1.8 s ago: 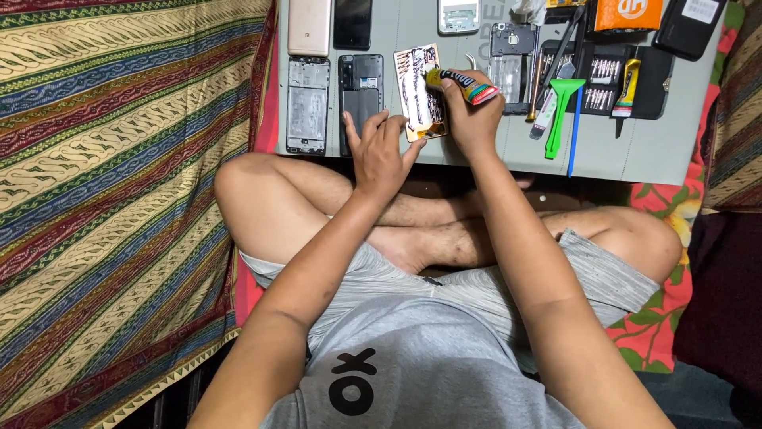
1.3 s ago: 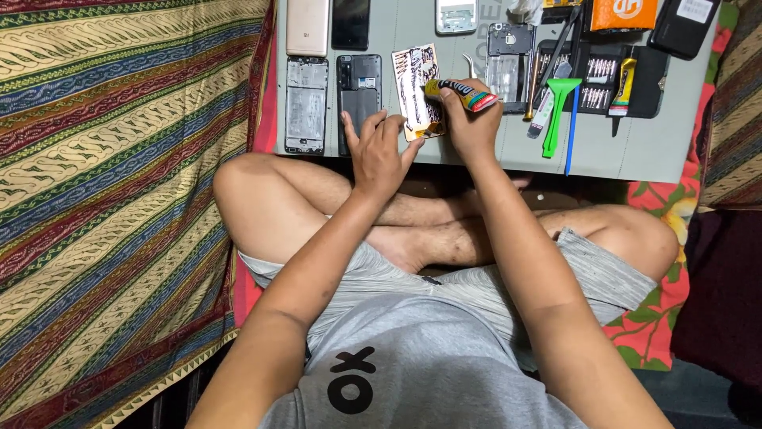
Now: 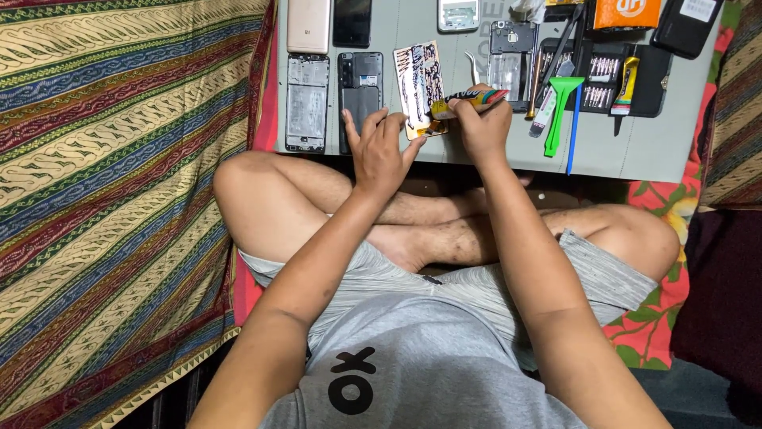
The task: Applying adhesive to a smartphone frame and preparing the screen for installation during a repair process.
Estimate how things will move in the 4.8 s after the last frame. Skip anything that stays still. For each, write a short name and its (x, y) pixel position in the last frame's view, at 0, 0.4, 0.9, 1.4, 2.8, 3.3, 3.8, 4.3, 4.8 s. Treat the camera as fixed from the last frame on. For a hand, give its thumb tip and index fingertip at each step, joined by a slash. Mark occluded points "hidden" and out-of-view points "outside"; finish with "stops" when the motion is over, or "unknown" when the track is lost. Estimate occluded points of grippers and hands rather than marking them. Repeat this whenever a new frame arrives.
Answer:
yellow T-7000 glue tube: (468, 104) (470, 98) (470, 90) (479, 92) (465, 95) (468, 94) (467, 80) (461, 88) (460, 81)
right hand: (454, 101)/(459, 107) (456, 98)/(459, 95) (456, 84)/(461, 84) (468, 80)/(470, 77) (453, 92)/(456, 80) (452, 89)/(458, 77) (447, 75)/(457, 64) (442, 81)/(451, 71) (445, 78)/(450, 68)

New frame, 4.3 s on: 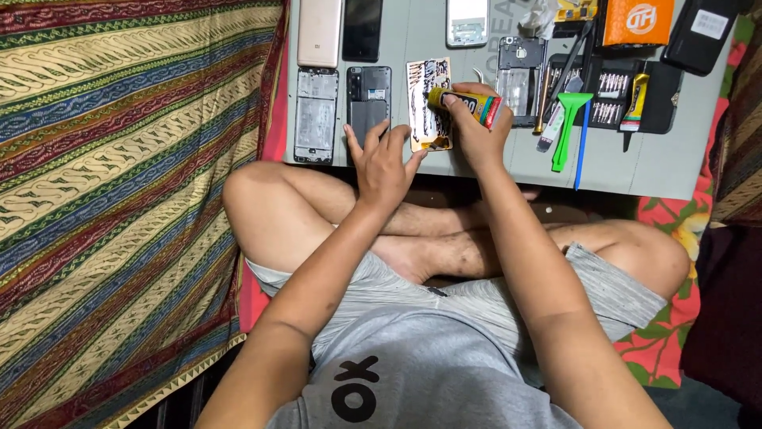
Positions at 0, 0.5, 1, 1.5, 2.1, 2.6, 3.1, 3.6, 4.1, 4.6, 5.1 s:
yellow T-7000 glue tube: (464, 104) (463, 97) (460, 98) (466, 101) (474, 118) (469, 104) (472, 112) (473, 115) (475, 111) (474, 102) (473, 110)
right hand: (446, 97)/(454, 87) (449, 94)/(454, 84) (448, 92)/(453, 83) (449, 95)/(456, 88) (460, 111)/(466, 103) (456, 99)/(462, 90) (459, 106)/(464, 98) (461, 106)/(466, 99) (463, 105)/(467, 97) (462, 97)/(465, 90) (465, 104)/(467, 99)

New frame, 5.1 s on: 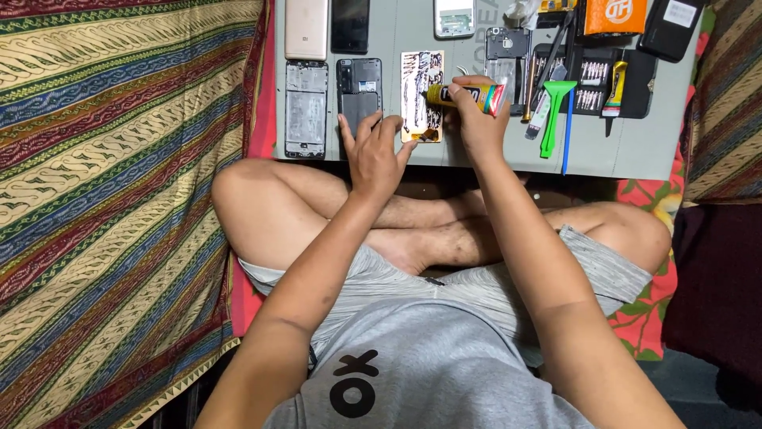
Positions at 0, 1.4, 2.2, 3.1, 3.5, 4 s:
right hand: (456, 90)/(457, 85) (454, 92)/(453, 90) (449, 78)/(447, 75) stops

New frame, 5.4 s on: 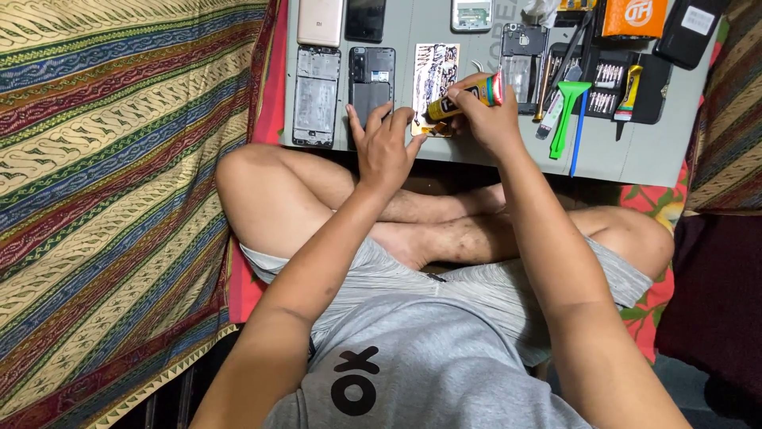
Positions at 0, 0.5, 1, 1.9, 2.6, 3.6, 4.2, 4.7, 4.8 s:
yellow T-7000 glue tube: (466, 98) (476, 88) (489, 101) (471, 83) (473, 84) (469, 80) (474, 94) (478, 107) (475, 108)
right hand: (455, 92)/(455, 92) (465, 82)/(464, 80) (473, 106)/(483, 84) (459, 81)/(464, 68) (460, 81)/(467, 71) (458, 74)/(463, 65) (460, 89)/(465, 83) (463, 101)/(469, 97) (464, 101)/(469, 97)

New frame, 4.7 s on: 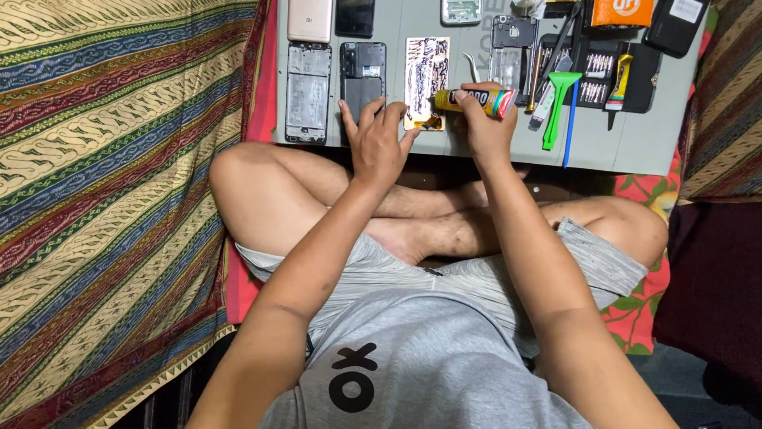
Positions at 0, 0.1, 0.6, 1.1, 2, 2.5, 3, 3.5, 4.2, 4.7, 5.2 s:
yellow T-7000 glue tube: (474, 101) (472, 103) (467, 95) (465, 87) (459, 85) (456, 78) (468, 76) (489, 109) (480, 95) (472, 77) (471, 77)
right hand: (459, 96)/(465, 92) (460, 96)/(465, 92) (458, 94)/(457, 90) (453, 86)/(455, 88) (448, 83)/(451, 89) (446, 77)/(449, 84) (457, 76)/(461, 79) (501, 89)/(482, 86) (475, 82)/(473, 75) (463, 72)/(467, 60) (460, 72)/(463, 61)

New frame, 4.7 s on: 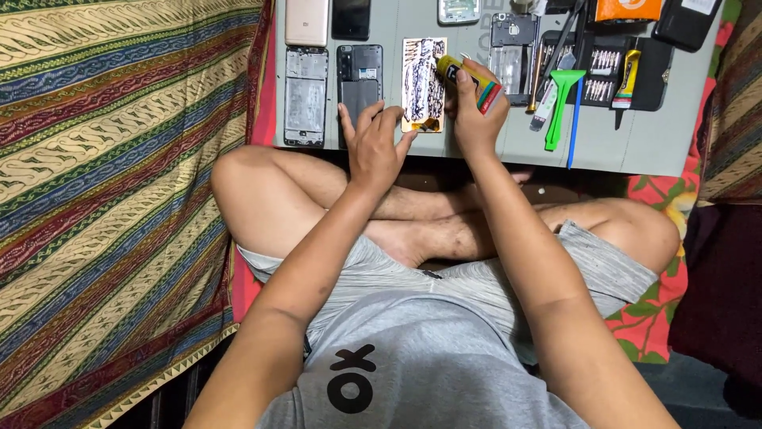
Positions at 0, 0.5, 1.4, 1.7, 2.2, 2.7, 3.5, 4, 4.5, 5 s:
yellow T-7000 glue tube: (468, 80) (467, 80) (468, 88) (469, 86) (465, 94) (471, 89) (472, 92) stops
right hand: (459, 76)/(464, 63) (456, 75)/(460, 65) (461, 82)/(461, 74) (463, 80)/(461, 75) (467, 80)/(465, 76) stops

